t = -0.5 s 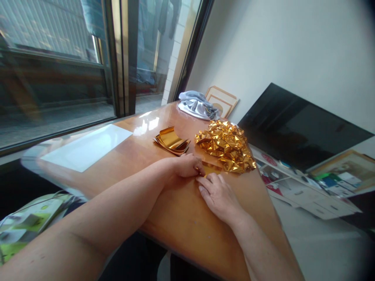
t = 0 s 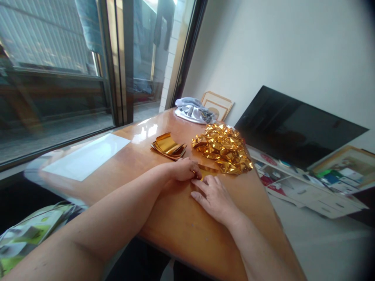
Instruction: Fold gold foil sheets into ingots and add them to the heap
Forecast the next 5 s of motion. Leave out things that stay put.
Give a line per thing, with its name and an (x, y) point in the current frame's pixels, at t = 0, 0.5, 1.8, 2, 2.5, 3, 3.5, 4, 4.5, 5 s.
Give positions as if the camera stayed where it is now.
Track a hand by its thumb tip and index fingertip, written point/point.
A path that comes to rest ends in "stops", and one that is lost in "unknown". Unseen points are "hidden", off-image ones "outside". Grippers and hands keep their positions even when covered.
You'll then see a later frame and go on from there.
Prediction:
gold foil sheet with white back: (206, 173) (206, 175) (209, 183) (205, 188) (202, 192) (204, 192) (205, 192) (207, 192) (209, 191) (209, 185)
left hand: (194, 176)/(201, 181) (196, 183)/(200, 182) (204, 170)/(204, 170) (199, 175)/(200, 176) (196, 177)/(199, 180) (198, 179)/(203, 184) (199, 186)/(197, 191) (200, 207)/(204, 189) (202, 199)/(204, 188) (209, 194)/(204, 189)
right hand: (194, 194)/(193, 183) (214, 187)/(211, 183) (222, 176)/(221, 175) (216, 183)/(217, 181) (216, 188)/(214, 192) (214, 191)/(210, 196) (214, 194)/(210, 194) (216, 209)/(218, 200) (223, 202)/(220, 195) (218, 190)/(221, 199)

